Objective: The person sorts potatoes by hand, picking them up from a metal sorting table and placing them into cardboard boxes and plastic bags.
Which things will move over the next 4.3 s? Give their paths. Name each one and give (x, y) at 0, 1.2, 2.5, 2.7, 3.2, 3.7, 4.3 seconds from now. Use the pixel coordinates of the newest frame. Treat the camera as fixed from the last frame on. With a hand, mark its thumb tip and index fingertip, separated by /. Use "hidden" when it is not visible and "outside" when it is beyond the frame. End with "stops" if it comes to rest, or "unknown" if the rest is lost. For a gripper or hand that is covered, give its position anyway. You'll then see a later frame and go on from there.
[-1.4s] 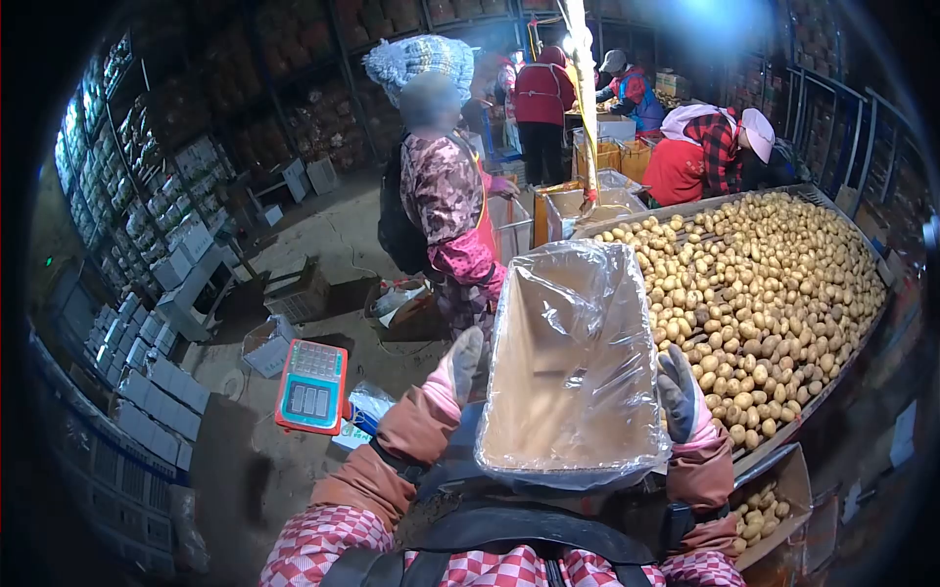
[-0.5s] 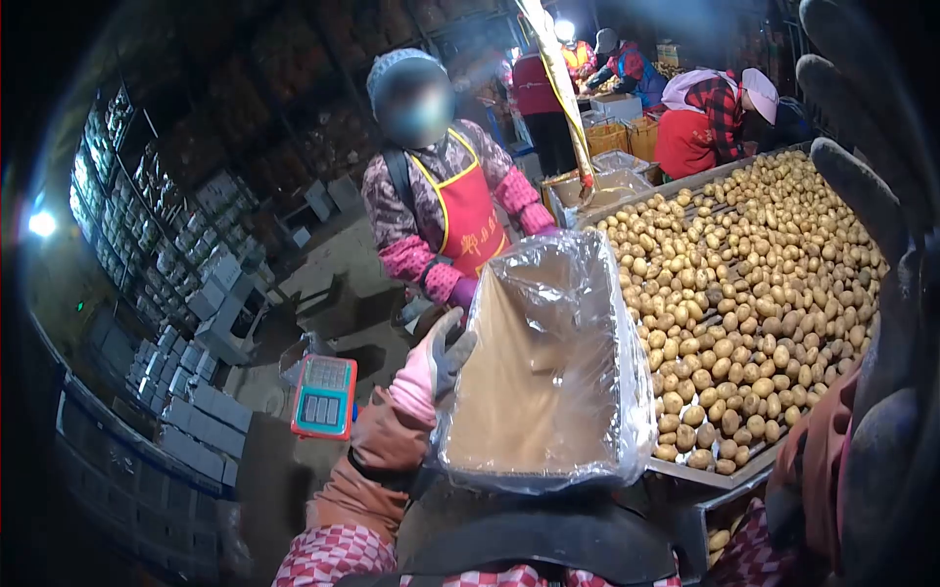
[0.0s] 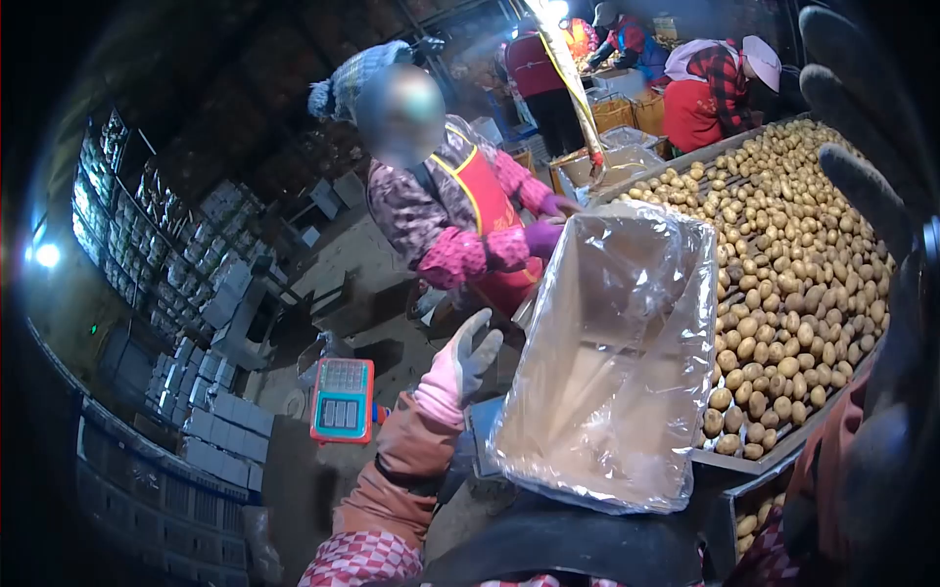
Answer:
plastic-lined cardboard box: (609, 360) (410, 481) (494, 380) (506, 393) (511, 385) (528, 329) (528, 329)
left hand: (499, 336)/(490, 313) (370, 509)/(366, 504) (498, 433)/(497, 428) (495, 440)/(495, 437) (504, 423)/(501, 426) (628, 347)/(629, 323) (594, 380)/(603, 370)

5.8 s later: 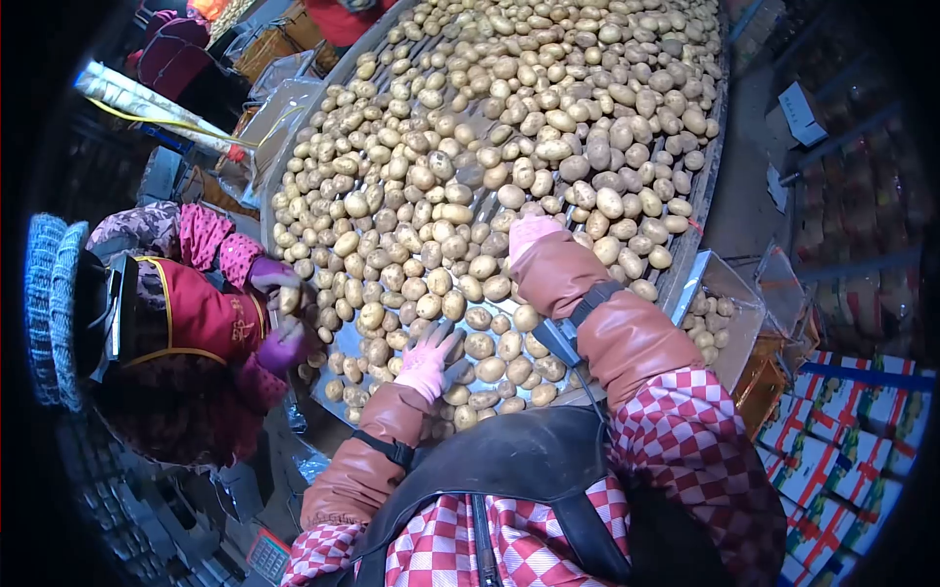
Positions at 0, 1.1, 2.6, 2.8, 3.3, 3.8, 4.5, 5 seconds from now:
large pale potato: hidden hidden hidden hidden (466, 383) (454, 414) (450, 401) (592, 368)
left hand: (470, 370)/(466, 331) (492, 341)/(492, 319) (544, 380)/(545, 367) (509, 385)/(513, 374) (468, 381)/(475, 364) (444, 405)/(454, 387) (413, 400)/(464, 375) (522, 409)/(533, 375)
right hand: (533, 242)/(532, 234) (722, 325)/(711, 307) (512, 352)/(507, 345) (481, 358)/(481, 352) (453, 347)/(449, 355) (443, 383)/(442, 386) (657, 236)/(627, 222) (623, 350)/(591, 340)

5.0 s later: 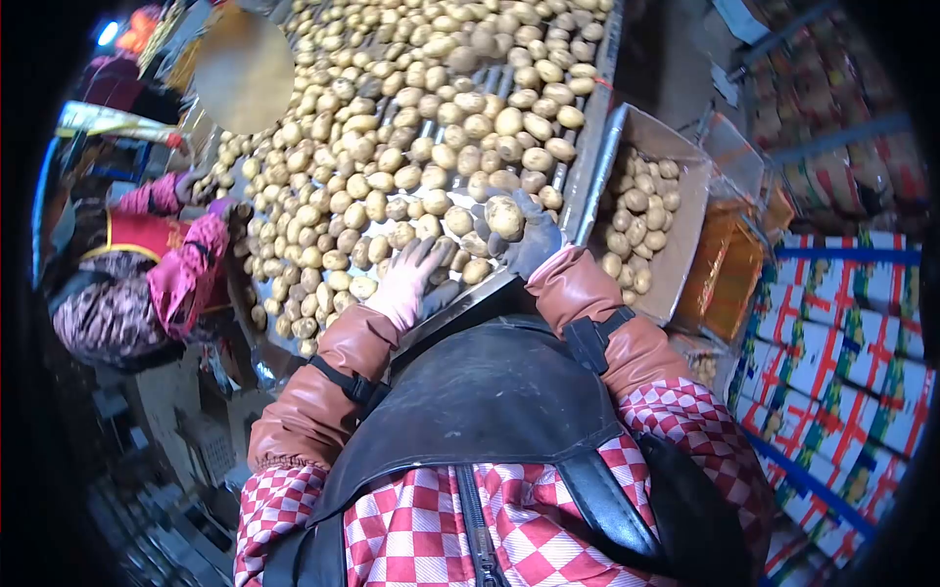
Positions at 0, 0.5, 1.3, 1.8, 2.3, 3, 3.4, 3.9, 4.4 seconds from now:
handful of small potatoes: hidden hidden hidden hidden hidden hidden (433, 256) (420, 266) (416, 283)
left hand: (444, 281)/(446, 241) (349, 247)/(346, 228) (368, 330)/(361, 307) (357, 320)/(354, 301) (352, 278)/(350, 262) (316, 370)/(307, 360) (312, 356)/(298, 343) (333, 326)/(328, 317) (371, 308)/(369, 302)
right hand: (529, 188)/(497, 191) (725, 272)/(730, 268) (396, 227)/(380, 214) (517, 200)/(502, 187) (457, 268)/(451, 258) (426, 263)/(420, 258) (421, 242)/(411, 232) (396, 240)/(397, 253) (384, 270)/(385, 283)

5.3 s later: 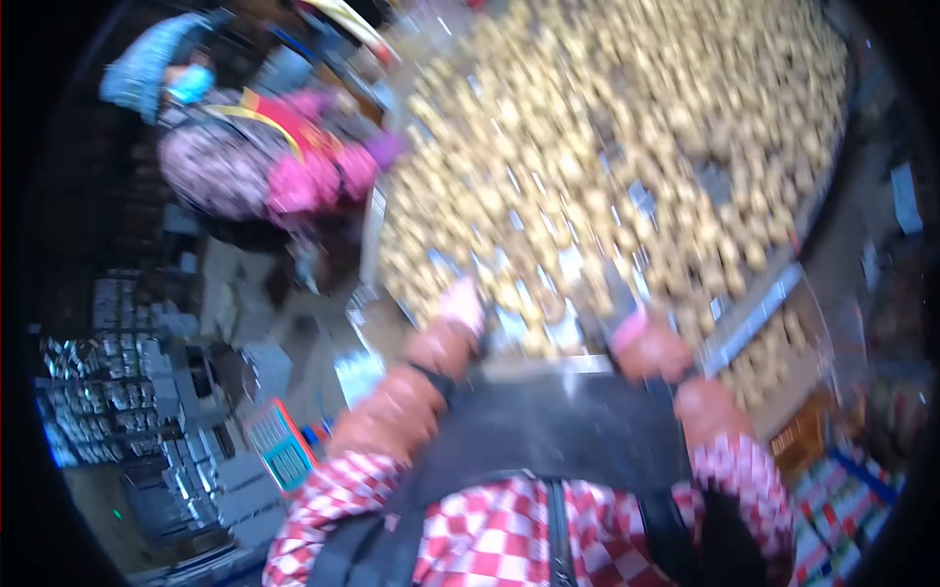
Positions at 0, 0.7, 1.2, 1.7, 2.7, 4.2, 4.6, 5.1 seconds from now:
handful of small potatoes: hidden (640, 343) (695, 435) hidden hidden hidden hidden hidden
left hand: (493, 298)/(478, 278) (556, 313)/(551, 300) (571, 271)/(567, 281) (598, 294)/(607, 300) (589, 308)/(614, 280) (622, 349)/(650, 330) (596, 335)/(636, 314) (595, 344)/(624, 322)
right hand: (624, 270)/(591, 283) (665, 319)/(640, 311) (714, 426)/(717, 411) (768, 494)/(765, 480) (696, 460)/(693, 444) (680, 507)/(683, 506) (705, 521)/(706, 516) (705, 515)/(705, 510)

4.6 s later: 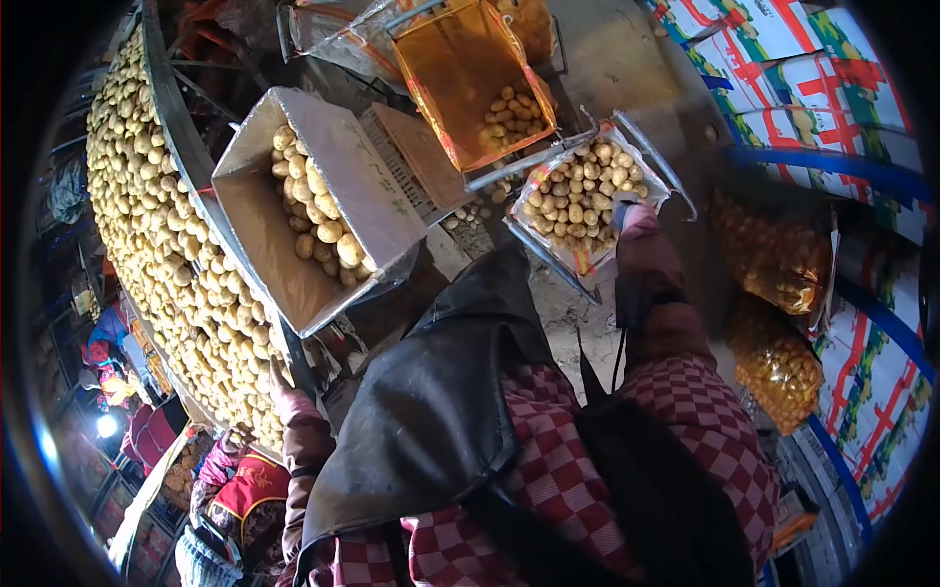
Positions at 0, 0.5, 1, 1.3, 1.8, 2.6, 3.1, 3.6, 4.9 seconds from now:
small oval potato: hidden hidden (529, 157) (465, 183) (396, 280) hidden hidden hidden hidden
left hand: (293, 383)/(272, 357) (295, 389)/(281, 364) (287, 376)/(277, 368) (298, 399)/(278, 402) (317, 411)/(291, 407) (320, 423)/(298, 406) (313, 418)/(288, 406) (307, 424)/(288, 416) (320, 422)/(307, 416)
right hand: (611, 195)/(612, 186) (592, 200)/(590, 194) (588, 129)/(538, 122) (508, 115)/(453, 122) (378, 260)/(376, 249) (249, 327)/(247, 319) (242, 371)/(225, 372) (268, 378)/(250, 375) (288, 396)/(277, 402)

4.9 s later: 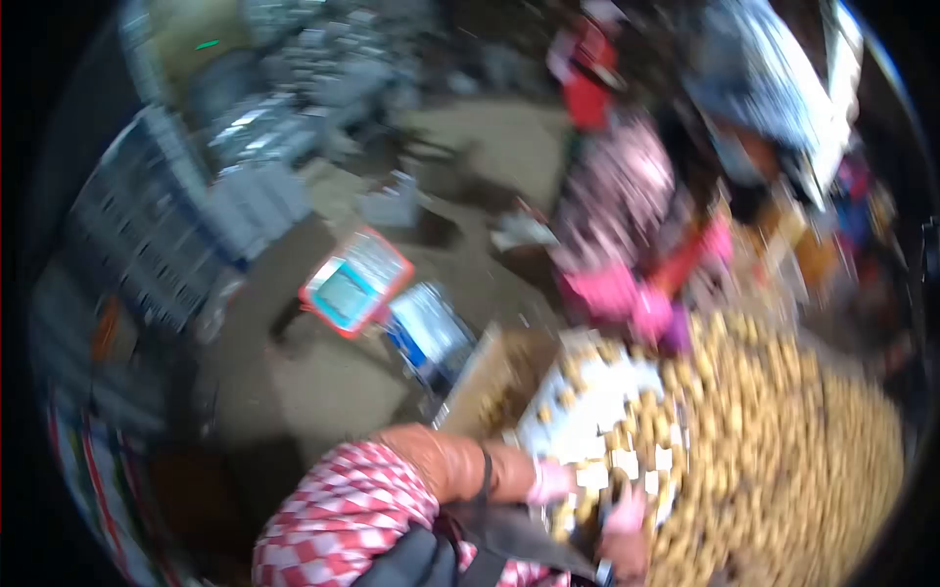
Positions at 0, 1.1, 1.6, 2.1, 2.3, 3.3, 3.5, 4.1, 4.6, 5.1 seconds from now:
left hand: (561, 500)/(580, 496) (631, 424)/(630, 417) (651, 482)/(660, 477) (622, 494)/(635, 496) (622, 491)/(639, 483) (610, 486)/(628, 477) (593, 496)/(611, 491) (607, 501)/(633, 510) (592, 487)/(612, 466) (598, 463)/(610, 458)
right hand: (612, 499)/(629, 477) (617, 530)/(638, 517) (661, 529)/(650, 514) outside outside outside (635, 553)/(655, 539) outside (642, 532)/(649, 526) (597, 561)/(594, 561)

